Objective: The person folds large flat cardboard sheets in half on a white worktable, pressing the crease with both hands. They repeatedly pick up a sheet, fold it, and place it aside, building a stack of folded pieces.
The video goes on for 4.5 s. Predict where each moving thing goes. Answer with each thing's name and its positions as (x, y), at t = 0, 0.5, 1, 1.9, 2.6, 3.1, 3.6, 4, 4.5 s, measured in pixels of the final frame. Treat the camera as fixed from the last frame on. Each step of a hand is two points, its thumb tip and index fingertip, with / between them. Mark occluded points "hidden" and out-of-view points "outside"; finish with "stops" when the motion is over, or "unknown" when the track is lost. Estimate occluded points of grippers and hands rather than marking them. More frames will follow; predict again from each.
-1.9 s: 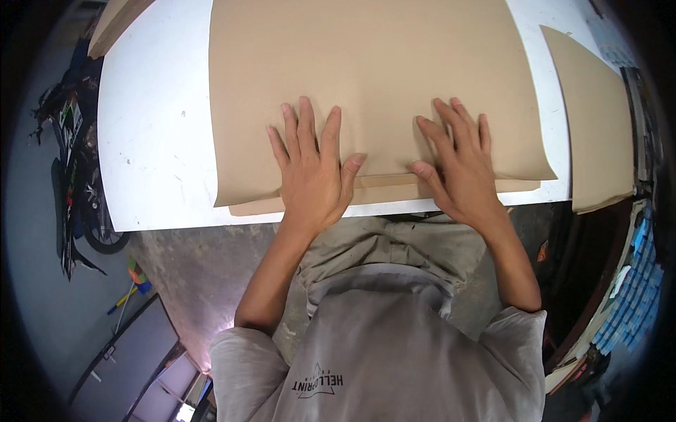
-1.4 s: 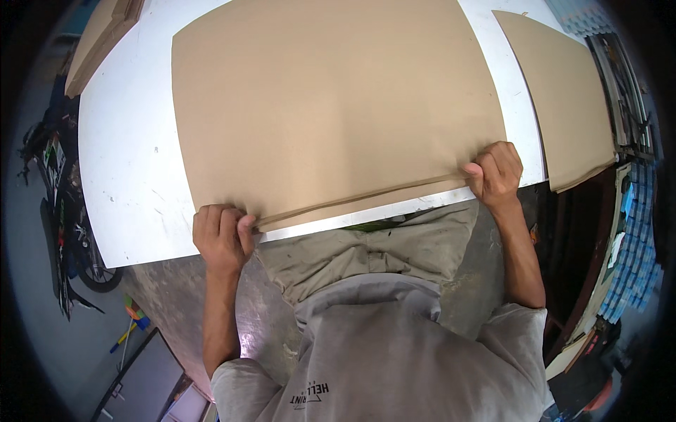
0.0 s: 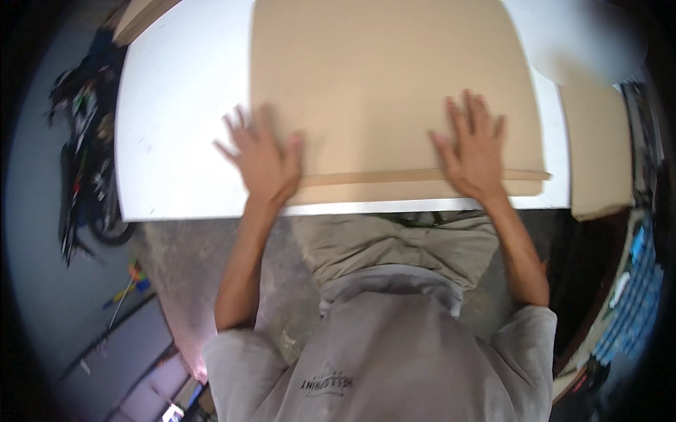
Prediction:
brown cardboard sheets with folded edge: (391, 79) (408, 79) (421, 82) (411, 73) stops
left hand: (301, 128)/(262, 100) (287, 137)/(267, 106) (360, 179)/(351, 151) (345, 189)/(357, 176) (327, 196)/(326, 176) (265, 199)/(256, 184) (265, 204)/(251, 186) (396, 199)/(395, 186) (395, 196)/(394, 187)
right hand: (434, 131)/(450, 97) (510, 127)/(528, 100) (472, 177)/(474, 165) (472, 188)/(469, 174) (489, 191)/(495, 170) (524, 189)/(530, 171) (526, 190)/(532, 174) (444, 194)/(444, 181) (445, 194)/(445, 183)

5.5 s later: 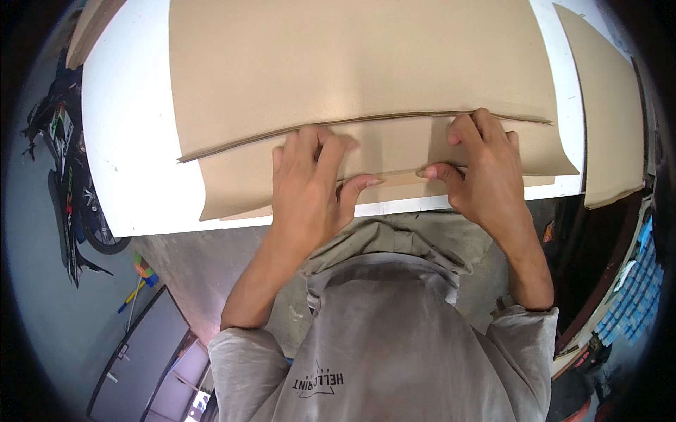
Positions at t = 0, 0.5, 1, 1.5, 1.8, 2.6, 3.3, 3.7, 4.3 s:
second batch of brown cardboard sheets: (386, 148) (410, 140) (390, 162) (421, 140) (417, 137) (389, 144) (386, 145) (402, 136) (408, 133)
left hand: (369, 178)/(352, 144) (404, 118)/(366, 63) (379, 115)/(348, 65) (384, 113)/(359, 66) (385, 114)/(358, 66) (472, 110)/(462, 63) (492, 109)/(489, 65) (511, 108)/(508, 68) (516, 106)/(510, 68)
right hand: (435, 166)/(455, 139) (431, 165)/(442, 143) (397, 105)/(407, 59) (486, 145)/(510, 112) (473, 123)/(493, 76) (552, 105)/(572, 77) (519, 99)/(542, 72) (572, 122)/(590, 83) (609, 151)/(607, 101)

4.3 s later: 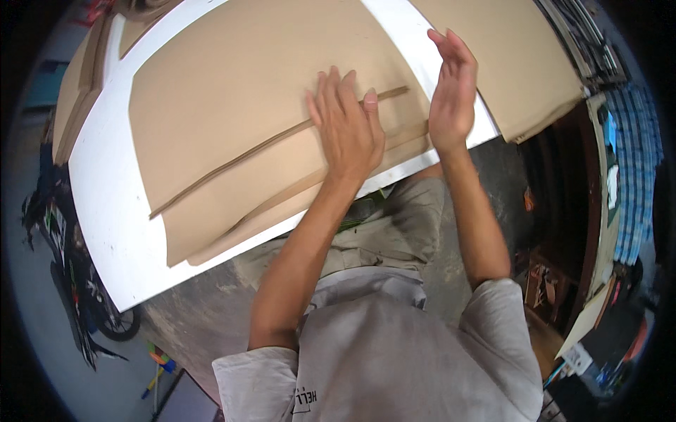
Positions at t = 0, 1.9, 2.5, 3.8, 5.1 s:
brown cardboard sheets with folded edge: (254, 74) (254, 74) (254, 74) (247, 74) (291, 72)
second batch of brown cardboard sheets: (296, 160) (225, 202) (219, 198) (283, 162) (334, 164)
left hand: (371, 96)/(351, 71) (191, 196)/(175, 193) (194, 185)/(184, 186) (181, 191)/(171, 185) (260, 233)/(257, 228)
right hand: (462, 70)/(445, 33) (219, 177)/(219, 136) unknown

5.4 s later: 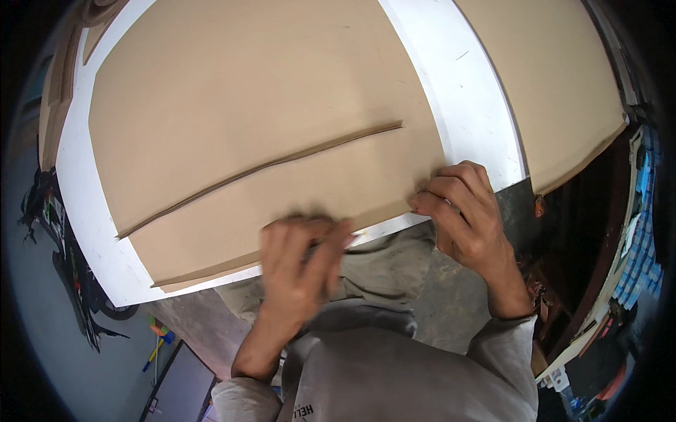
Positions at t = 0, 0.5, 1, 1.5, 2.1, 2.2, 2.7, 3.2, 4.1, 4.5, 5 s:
brown cardboard sheets with folded edge: (243, 79) (243, 79) (243, 79) (196, 75) (204, 128) (203, 130) (212, 140) (290, 123) (519, 24) (538, 41) (530, 32)
second batch of brown cardboard sheets: (296, 195) (291, 191) (263, 210) (240, 210) (259, 239) (260, 243) (263, 251) hidden hidden hidden hidden
left hand: (341, 244)/(338, 229) (366, 219)/(365, 210) (367, 201)/(350, 170) (327, 205)/(316, 197) (216, 244)/(207, 243) (216, 250)/(208, 248) (225, 258)/(222, 260) (297, 285)/(277, 275) (213, 268)/(191, 257) (204, 269)/(186, 259) (206, 262)/(191, 254)
right hand: (431, 221)/(424, 198) (434, 206)/(425, 193) (417, 179)/(454, 125) (327, 117)/(354, 58) (297, 201)/(296, 194) (314, 220)/(312, 213) (321, 231)/(333, 226) (373, 176)/(384, 159) (590, 107)/(585, 106) (583, 117)/(590, 130) (563, 117)/(576, 128)

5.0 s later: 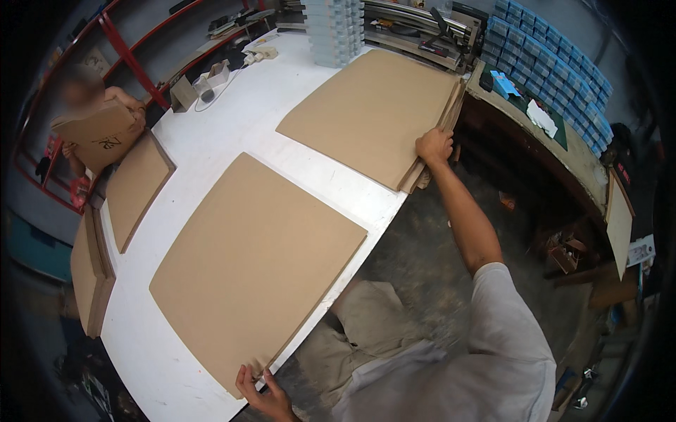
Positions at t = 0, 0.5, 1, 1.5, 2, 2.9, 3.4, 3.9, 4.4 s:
brown cardboard sheets with folded edge: (372, 116) (378, 114) (387, 113) (381, 112) stops
black and red stand with round blue head: hidden hidden hidden hidden (416, 79) (425, 68) (428, 69) (501, 49) (571, 141)
left hand: (262, 372)/(249, 367) (261, 367)/(248, 361) (262, 372)/(244, 367) (252, 392)/(230, 385) (247, 396)/(230, 390) (224, 392)/(221, 402) (211, 386)/(210, 400) (209, 381)/(196, 380) (204, 378)/(191, 379)
right hand: (424, 139)/(439, 133) (434, 130)/(438, 130) (441, 117)/(457, 114) (371, 243)/(352, 222) (358, 253)/(343, 230) (419, 87)/(442, 72) (410, 88)/(423, 76) (490, 50)/(503, 51) (584, 126)/(580, 139)

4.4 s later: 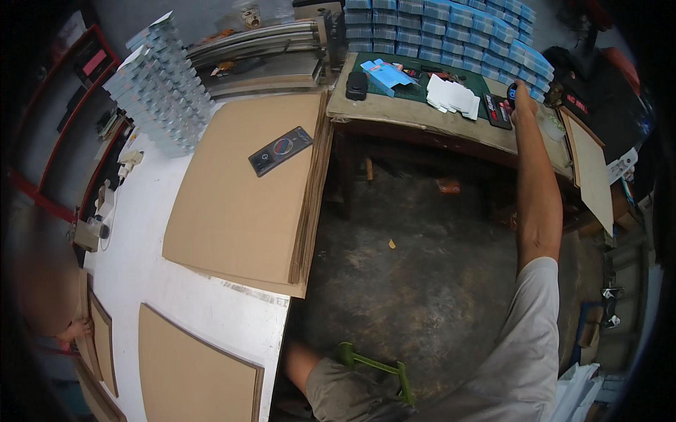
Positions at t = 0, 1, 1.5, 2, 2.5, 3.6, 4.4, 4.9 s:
dark smartphone: (280, 151) (273, 148) (400, 74) (455, 107) (456, 109) (456, 109) hidden hidden
right hand: (515, 77)/(514, 94) (281, 160)/(274, 137) (417, 64)/(390, 71) (463, 100)/(473, 110) (278, 386)/(259, 371) (275, 372)/(249, 354) (272, 416)/(246, 416) outside

